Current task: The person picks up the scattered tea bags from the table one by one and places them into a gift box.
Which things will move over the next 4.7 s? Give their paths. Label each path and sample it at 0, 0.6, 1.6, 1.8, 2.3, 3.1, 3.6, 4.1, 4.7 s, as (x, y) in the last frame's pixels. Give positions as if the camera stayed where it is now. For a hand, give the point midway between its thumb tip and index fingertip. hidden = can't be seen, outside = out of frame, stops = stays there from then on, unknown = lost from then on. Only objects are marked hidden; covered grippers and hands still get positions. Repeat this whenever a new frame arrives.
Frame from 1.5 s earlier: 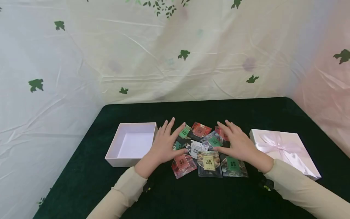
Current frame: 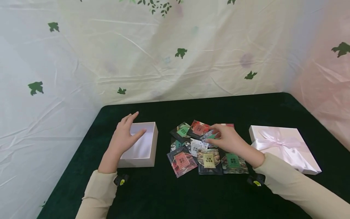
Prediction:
left hand: (142, 121) (134, 124) (118, 128) (116, 130) (115, 135) (116, 137) stops
right hand: (208, 134) (190, 139) (184, 148) (183, 150) (181, 154) (180, 154) (182, 148) (187, 151) (191, 146)

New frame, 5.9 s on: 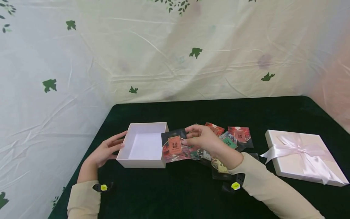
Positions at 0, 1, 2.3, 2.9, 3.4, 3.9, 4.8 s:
black tea bag with red label: (175, 146) (149, 139) (143, 152) stops
right hand: (184, 137) (157, 130) (148, 135) (155, 136) (168, 136) (184, 137) (211, 142)

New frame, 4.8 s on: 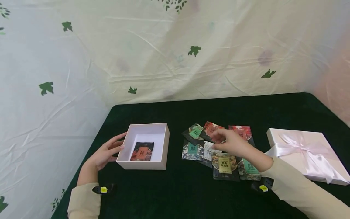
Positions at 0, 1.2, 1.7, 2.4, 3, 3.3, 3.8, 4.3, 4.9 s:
black tea bag with yellow label: (225, 166) (225, 166) (223, 168) (222, 166) (222, 166) (222, 168) (215, 164) (202, 153) (183, 144)
right hand: (212, 142) (222, 161) (222, 162) (224, 156) (227, 153) (228, 159) (221, 153) (210, 141) (192, 132)

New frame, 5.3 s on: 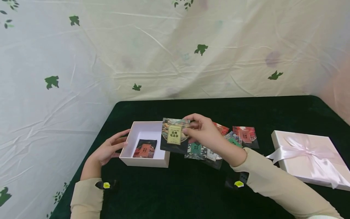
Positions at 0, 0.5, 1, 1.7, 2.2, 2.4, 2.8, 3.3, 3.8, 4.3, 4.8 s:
black tea bag with yellow label: (175, 136) (159, 133) (154, 136) (150, 141) (156, 151) stops
right hand: (183, 125) (166, 123) (159, 126) (155, 131) (156, 132) (158, 132) (165, 132) (183, 131) (199, 132) (216, 133) (228, 135)

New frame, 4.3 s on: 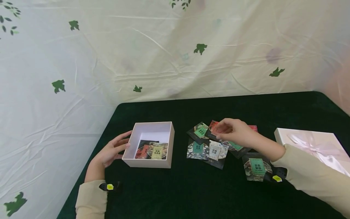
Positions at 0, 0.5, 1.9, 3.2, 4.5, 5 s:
black tea bag with green label: (258, 167) (258, 167) (258, 167) (260, 165) (265, 167) (260, 163)
right hand: (217, 133) (230, 134) (258, 150) (259, 155) (266, 156) (262, 150)

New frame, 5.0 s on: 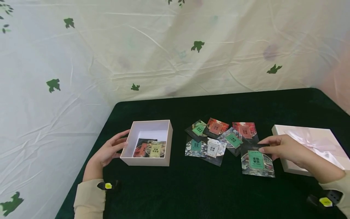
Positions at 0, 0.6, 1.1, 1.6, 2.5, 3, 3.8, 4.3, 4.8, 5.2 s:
black tea bag with green label: (256, 161) (241, 149) (227, 141) (213, 133) (188, 127) (171, 123) (155, 127) (155, 131) (156, 134) (157, 142)
right hand: (259, 147) (248, 137) (235, 129) (221, 122) (195, 117) (178, 114) (162, 118) (160, 123) (159, 125) (162, 121)

